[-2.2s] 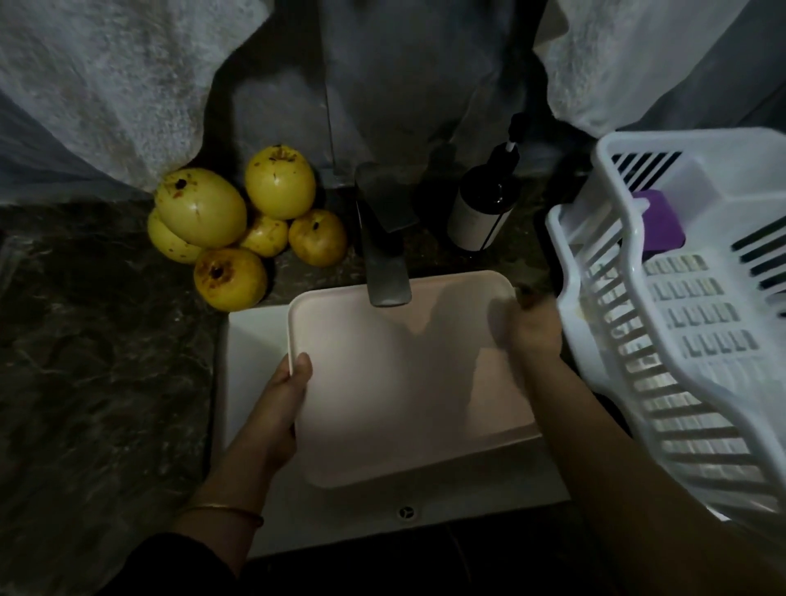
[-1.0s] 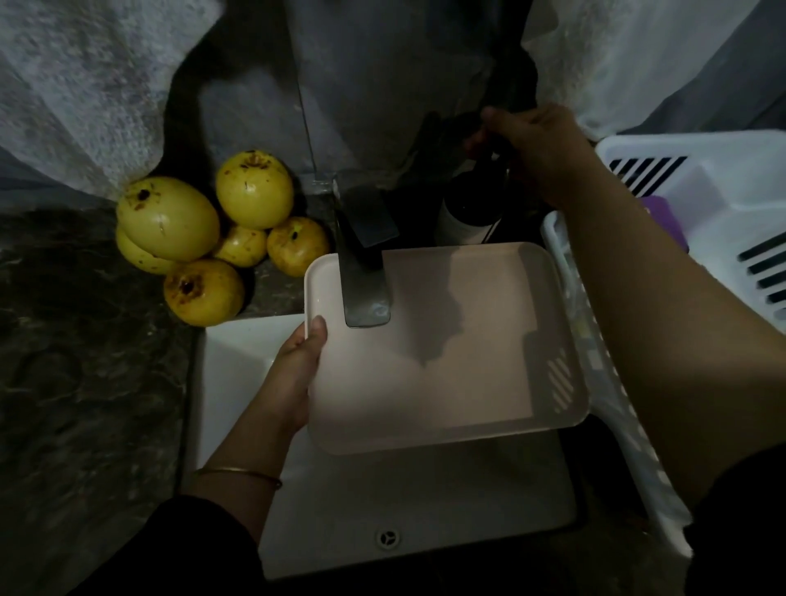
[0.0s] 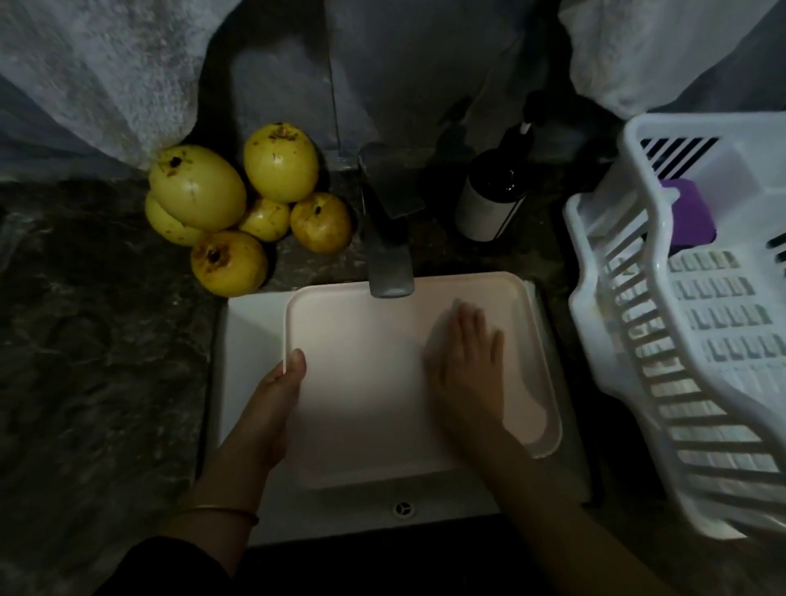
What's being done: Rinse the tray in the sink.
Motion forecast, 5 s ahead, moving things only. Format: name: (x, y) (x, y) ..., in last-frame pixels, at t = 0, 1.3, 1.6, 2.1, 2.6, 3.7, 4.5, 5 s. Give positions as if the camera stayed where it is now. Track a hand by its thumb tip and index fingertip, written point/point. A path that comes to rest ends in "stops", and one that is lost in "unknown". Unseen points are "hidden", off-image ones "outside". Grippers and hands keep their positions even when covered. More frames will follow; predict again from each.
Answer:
pale pink rectangular tray: (418, 375) (377, 379) (379, 386) (386, 385) (391, 392) (399, 385) (401, 380) (403, 362)
left hand: (300, 347)/(314, 346) (252, 358)/(273, 360) (256, 358)/(277, 357) (263, 351)/(287, 357) (262, 362)/(287, 365) (270, 348)/(302, 359) (273, 340)/(297, 356) (264, 335)/(288, 348)
right hand: (433, 349)/(463, 306) (331, 390)/(337, 342) (331, 341)/(370, 300) (389, 325)/(428, 290) (423, 335)/(446, 299) (386, 356)/(410, 315) (425, 343)/(462, 312) (330, 351)/(348, 302)

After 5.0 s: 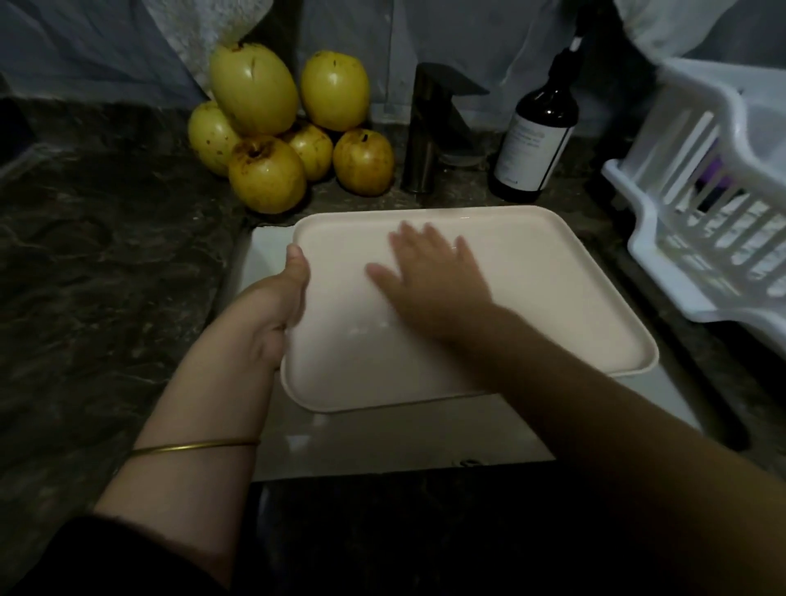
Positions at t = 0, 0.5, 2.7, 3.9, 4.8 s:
pale pink rectangular tray: (452, 299) (440, 300) (451, 298) (439, 309) (452, 291)
left hand: (295, 245)/(315, 280) (289, 246)/(310, 279) (288, 235)/(300, 273) (295, 237)/(306, 277) (286, 232)/(276, 270)
right hand: (372, 263)/(391, 226) (356, 249)/(391, 224) (349, 256)/(371, 221) (460, 248)/(492, 236) (414, 227)/(432, 211)

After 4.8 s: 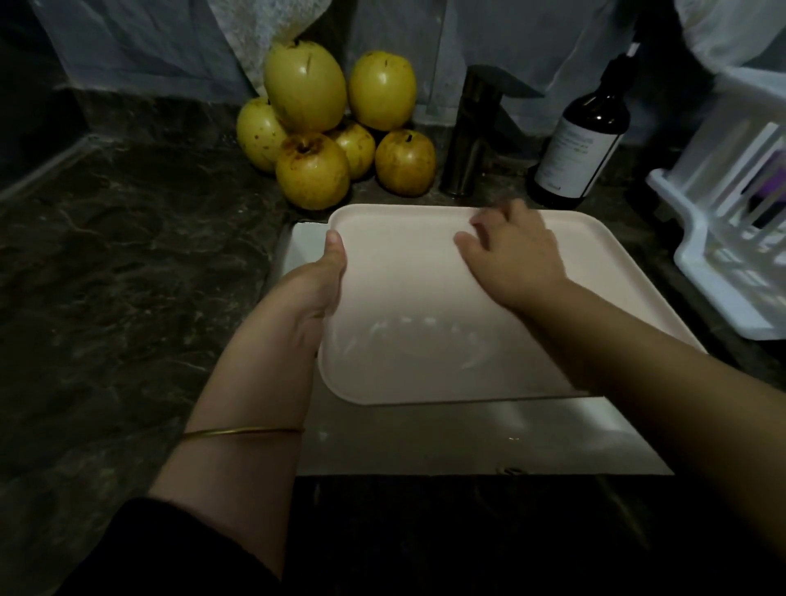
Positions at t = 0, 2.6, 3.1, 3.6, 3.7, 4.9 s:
pale pink rectangular tray: (491, 295) (486, 301) (466, 303) (469, 297) (468, 301) (462, 298)
left hand: (330, 228)/(314, 266) (329, 227)/(344, 264) unknown
right hand: (458, 229)/(473, 214) (398, 281)/(384, 251) (543, 264)/(547, 251) (610, 262)/(611, 293) (611, 266)/(610, 295) (599, 257)/(589, 271)

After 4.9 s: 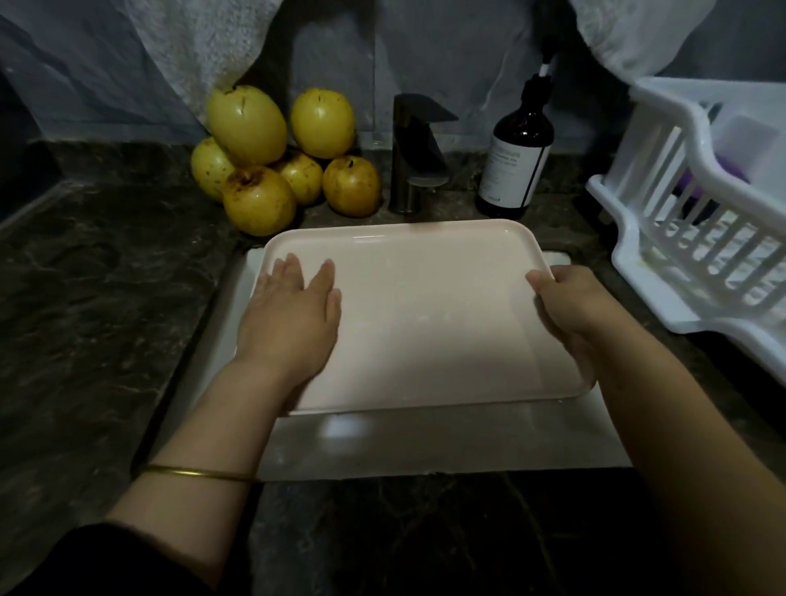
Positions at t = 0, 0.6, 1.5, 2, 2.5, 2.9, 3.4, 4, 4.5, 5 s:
pale pink rectangular tray: (410, 310) (407, 312) (418, 328) (407, 255) (415, 280) (425, 311) (419, 325) (415, 323) (425, 311) (419, 301)
left hand: (336, 286)/(329, 251) (388, 313)/(388, 254) (267, 277)/(248, 292) (234, 219)/(259, 251) (258, 246)/(273, 252) (309, 281)/(321, 283) (321, 273)/(336, 284) (314, 272)/(330, 275) (314, 264)/(330, 258) (309, 260)/(324, 249)
right hand: (530, 263)/(529, 276) (531, 262)/(526, 278) (545, 295)/(547, 312) (558, 268)/(532, 257) (543, 273)/(527, 257) (538, 275)/(532, 277) (427, 283)/(455, 247) (413, 289)/(420, 242) (326, 251)/(356, 204) (462, 230)/(505, 200)

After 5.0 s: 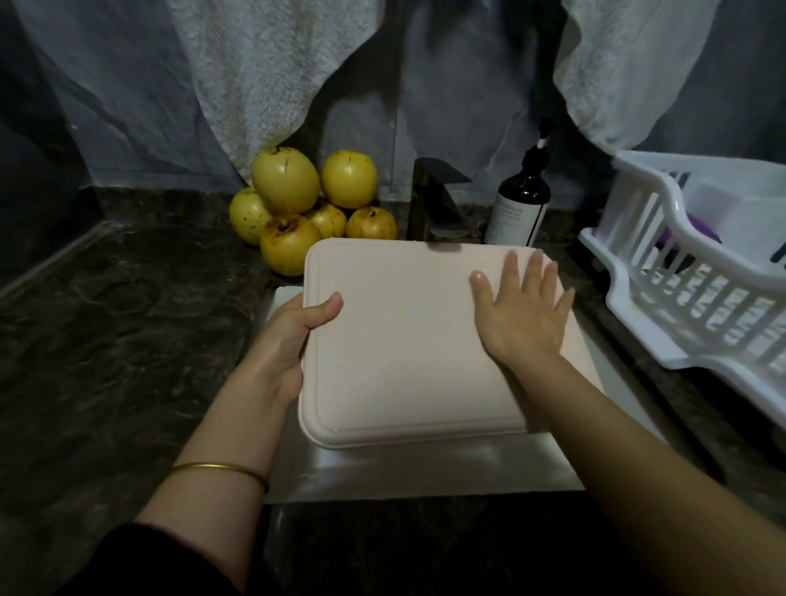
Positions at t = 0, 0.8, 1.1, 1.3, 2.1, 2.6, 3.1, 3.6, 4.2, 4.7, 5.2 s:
pale pink rectangular tray: (442, 337) (447, 336) (432, 330) (430, 338) (432, 337) (426, 341) (420, 337) (411, 324) (417, 336) (427, 339) (428, 339)
left hand: (345, 298)/(357, 288) (348, 300)/(360, 282) (338, 296)/(351, 280) (342, 306)/(352, 288) (328, 281)/(362, 296) (330, 288)/(354, 294) (327, 294)/(338, 293) (322, 295)/(333, 291) (325, 300)/(330, 300) (332, 299)/(344, 299) (333, 302)/(346, 299)
right hand: (477, 275)/(512, 249) (338, 266)/(344, 226) (344, 300)/(329, 263) (395, 291)/(400, 249) (530, 287)/(540, 282) (312, 349)/(325, 286) (464, 299)/(507, 288) (367, 350)/(367, 298) (394, 324)/(413, 287) (444, 274)/(467, 253) (380, 277)/(378, 244)

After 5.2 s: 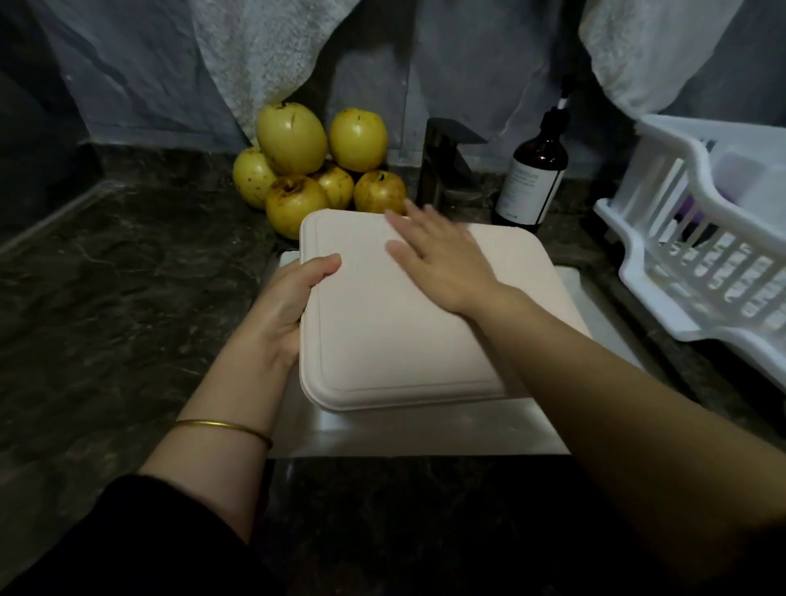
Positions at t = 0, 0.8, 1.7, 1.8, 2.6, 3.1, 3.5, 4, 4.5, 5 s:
pale pink rectangular tray: (437, 306) (433, 312) (422, 299) (422, 293) (432, 321) (443, 319) (460, 314) (447, 312) stops
left hand: (341, 265)/(354, 264) (331, 251)/(336, 270) (262, 241)/(249, 268) (257, 242)/(259, 264) (295, 252)/(294, 266) (331, 282)/(339, 292) (331, 273)/(347, 281) (324, 269)/(340, 281) (325, 271)/(341, 285) (326, 275)/(338, 287)
right hand: (390, 241)/(387, 208) (556, 254)/(553, 273) (547, 260)/(542, 281) (544, 262)/(543, 284) (552, 339)/(539, 316) (572, 291)/(585, 301) (397, 265)/(412, 233) (438, 268)/(463, 245) (362, 304)/(361, 264) (461, 278)/(485, 260)

